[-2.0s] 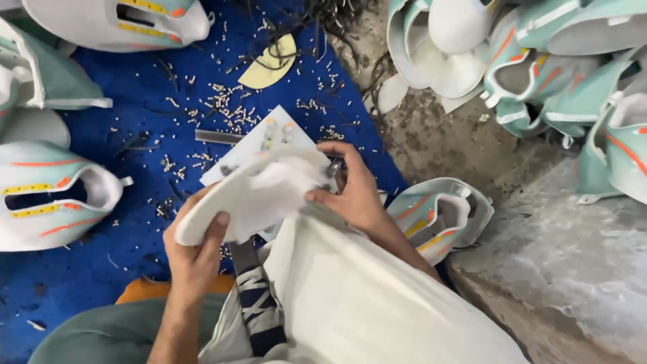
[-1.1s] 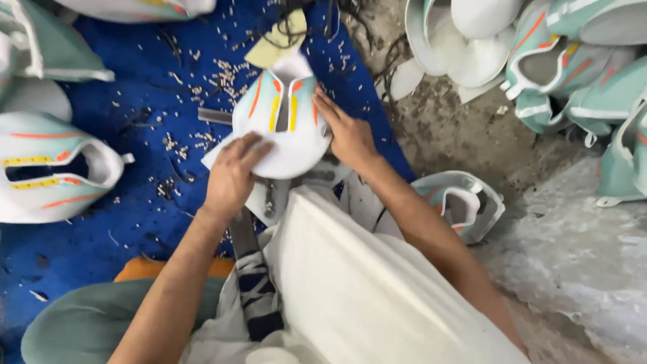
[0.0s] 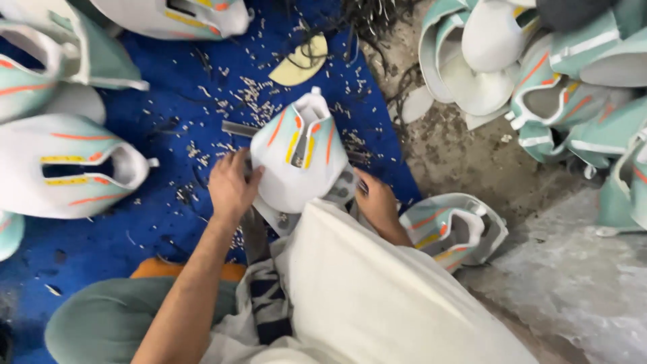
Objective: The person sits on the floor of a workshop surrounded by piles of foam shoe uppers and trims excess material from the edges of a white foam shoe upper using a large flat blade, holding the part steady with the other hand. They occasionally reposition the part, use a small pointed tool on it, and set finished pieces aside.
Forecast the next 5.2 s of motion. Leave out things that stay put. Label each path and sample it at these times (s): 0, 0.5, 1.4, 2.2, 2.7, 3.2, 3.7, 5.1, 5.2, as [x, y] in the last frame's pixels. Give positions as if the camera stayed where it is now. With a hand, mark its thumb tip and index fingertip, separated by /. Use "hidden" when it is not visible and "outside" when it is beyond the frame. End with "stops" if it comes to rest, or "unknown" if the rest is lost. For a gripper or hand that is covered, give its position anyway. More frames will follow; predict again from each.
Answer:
flat metal bar with cloth-wrapped handle: [263, 271] [261, 253] [233, 237] [269, 237] [278, 223] [215, 283] [209, 272] [305, 188] [317, 183]
small metal hole punch: [362, 186] [298, 214] [339, 156] [297, 156] [310, 144] [300, 146] [306, 127] [321, 110] [325, 108]
left hand: [260, 174]/[244, 154] [271, 264]/[251, 245] [213, 257]/[225, 236] [260, 266]/[224, 224] [273, 244]/[253, 233] [270, 249]/[243, 241] [268, 251]/[239, 240] [281, 218]/[259, 204] [280, 215]/[253, 187]
right hand: [359, 189]/[357, 171] [289, 219]/[287, 223] [333, 157]/[327, 152] [295, 159]/[284, 154] [305, 145]/[302, 151] [292, 150]/[294, 151] [298, 128]/[296, 131] [320, 104]/[314, 106] [324, 100]/[314, 103]

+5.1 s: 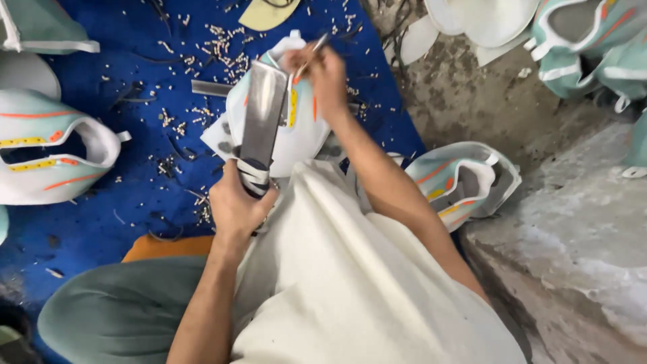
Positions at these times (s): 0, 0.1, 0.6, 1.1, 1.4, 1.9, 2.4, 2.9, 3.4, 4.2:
flat metal bar with cloth-wrapped handle: [258, 152] [245, 148] [258, 156] [112, 327] [236, 175] [238, 173] [237, 167] [233, 149] [156, 251] [242, 148]
small metal hole punch: [311, 56] [316, 53] [310, 61] [268, 88] [268, 89] [269, 91] [269, 92] [274, 75] [278, 59] [277, 64]
left hand: [273, 183]/[247, 169] [268, 180]/[235, 152] [276, 185]/[247, 163] [232, 271]/[170, 249] [255, 198]/[228, 181] [255, 197]/[230, 180] [252, 183]/[228, 176] [249, 176]/[225, 169] [251, 171]/[218, 168] [258, 177]/[228, 160]
right hand: [309, 48]/[303, 52] [313, 43]/[303, 48] [303, 63]/[299, 70] [258, 93]/[254, 96] [268, 114]/[256, 104] [263, 93]/[262, 98] [260, 99]/[257, 87] [256, 87]/[254, 78] [269, 61]/[271, 68] [272, 68]/[266, 63]

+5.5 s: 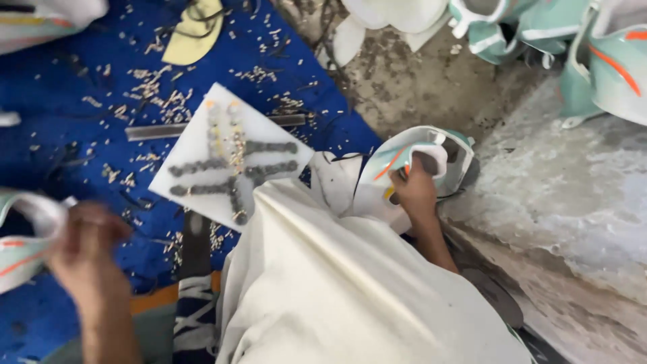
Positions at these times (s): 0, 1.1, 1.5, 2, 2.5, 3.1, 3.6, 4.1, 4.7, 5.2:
white and mint shoe upper: [404, 172] [215, 179] [203, 131] [221, 144] stops
flat metal bar with cloth-wrapped handle: [194, 283] [194, 283] [194, 283] [194, 283] [194, 283] [194, 283] [194, 271] [180, 281] [197, 250] [190, 240]
small metal hole punch: hidden hidden hidden hidden [322, 139] [323, 125] [276, 155] [286, 162] [254, 121] [239, 130]
white square cutting board: [231, 158] [231, 158] [231, 158] [231, 158] [254, 176] [243, 173] [220, 173] stops
left hand: [101, 217]/[104, 230] [192, 188]/[185, 171] [181, 162]/[195, 145] [227, 201]/[229, 182] [205, 172]/[184, 152] [191, 155]/[176, 151] [232, 283]/[198, 264] [218, 287]/[174, 267] [217, 261]/[224, 254] [230, 262]/[195, 239]
right hand: [389, 173]/[406, 160] [269, 173]/[262, 140] [264, 118]/[241, 105] [286, 174]/[270, 162] [317, 140]/[312, 126] [316, 133]/[317, 116] [270, 156]/[265, 154] [280, 160]/[277, 161] [247, 124]/[241, 119] [233, 140]/[227, 140]

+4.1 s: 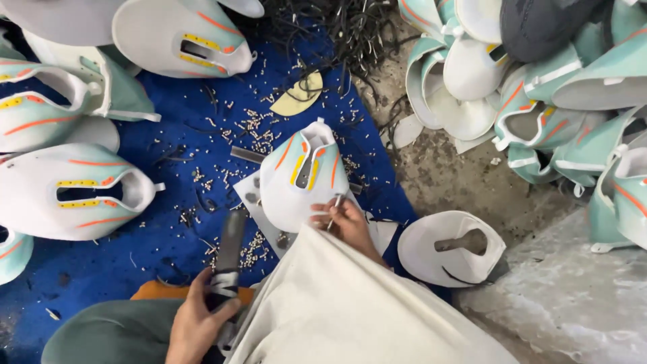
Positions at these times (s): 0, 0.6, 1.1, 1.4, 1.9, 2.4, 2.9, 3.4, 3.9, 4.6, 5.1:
flat metal bar with cloth-wrapped handle: [225, 278] [257, 249] [263, 237] [246, 265] [278, 256] [278, 221] [267, 222] [293, 198] [297, 200] [317, 167] [338, 174]
small metal hole punch: [335, 210] [323, 170] [305, 173] [298, 186] [314, 175] [329, 165] [315, 163] [326, 145] [321, 153] [326, 137] [334, 136]
left hand: [239, 302]/[206, 271] [249, 276]/[255, 273] [264, 280]/[239, 250] [272, 283]/[240, 250] [293, 258]/[275, 236] [274, 260]/[261, 247] [279, 277]/[241, 249] [280, 254]/[259, 239] [286, 242]/[267, 228] [290, 234]/[267, 211] [297, 232]/[274, 206]
right hand: [331, 207]/[328, 208] [317, 170]/[313, 165] [298, 179]/[293, 178] [292, 189]/[284, 182] [313, 190]/[307, 176] [333, 159]/[325, 162] [307, 168]/[306, 169] [327, 141]/[318, 143] [312, 150]/[309, 152] [320, 134]/[317, 136] [335, 130]/[326, 133]

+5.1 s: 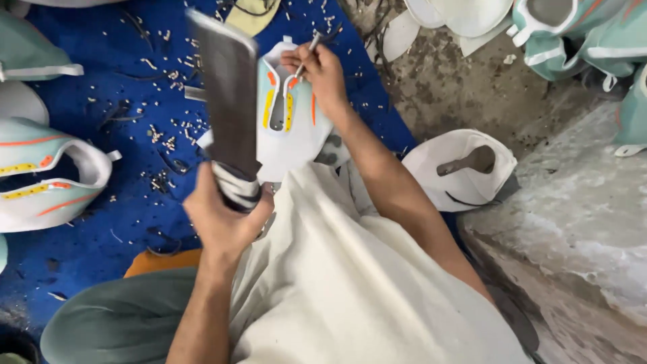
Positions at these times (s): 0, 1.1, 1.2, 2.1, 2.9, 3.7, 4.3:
flat metal bar with cloth-wrapped handle: [233, 142] [153, 305] [235, 180] [152, 285] [227, 162] [118, 274] [210, 239]
small metal hole punch: [307, 55] [254, 105] [256, 102] [267, 75] [288, 61] [274, 50] [414, 116]
left hand: [268, 189]/[235, 163] [251, 242]/[204, 217] [250, 206]/[219, 185] [248, 213]/[213, 205] [255, 190]/[229, 181] [241, 204]/[183, 185] [228, 247]/[189, 250]
right hand: [307, 47]/[298, 51] [248, 109]/[252, 118] [252, 123]/[243, 115] [258, 79]/[255, 83] [277, 55]/[270, 62] [261, 54]/[262, 55] [404, 120]/[401, 108]

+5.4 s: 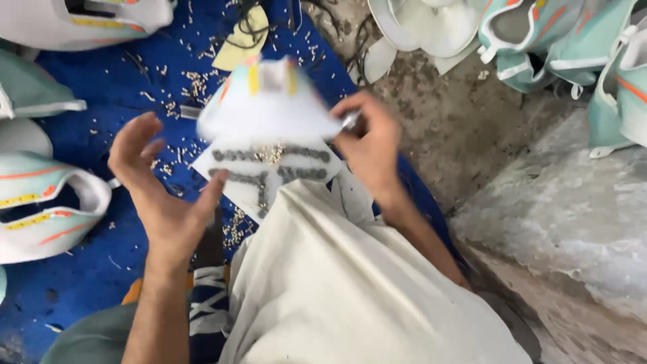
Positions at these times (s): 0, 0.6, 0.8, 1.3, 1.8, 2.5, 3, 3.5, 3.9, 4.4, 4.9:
white and mint shoe upper: [268, 101] [266, 90] [267, 138] stops
flat metal bar with cloth-wrapped handle: [207, 278] [207, 278] [207, 278] [199, 273] [202, 267] [244, 207] [134, 332] [190, 198] [239, 195] [242, 183] [185, 232]
small metal hole punch: [351, 121] [328, 121] [322, 121] [309, 120] [275, 128] [278, 121] [280, 115] [283, 100] [284, 109] [281, 103] [278, 96]
left hand: [221, 167]/[150, 125] [222, 119]/[240, 94] [241, 193]/[256, 172] [239, 254]/[225, 223] [225, 279]/[193, 245] [261, 232]/[238, 229] [234, 290]/[160, 276] [246, 236]/[214, 227] [262, 213]/[237, 204] [262, 205]/[234, 192] [254, 204]/[234, 202]
right hand: [326, 128]/[334, 114] [309, 95]/[294, 67] [315, 179]/[291, 156] [298, 129]/[293, 122] [270, 135]/[267, 133] [272, 149]/[269, 146] [272, 122]/[272, 125] [284, 94]/[277, 97] [277, 117]/[273, 115] [269, 111]/[266, 109] [269, 99]/[269, 100]

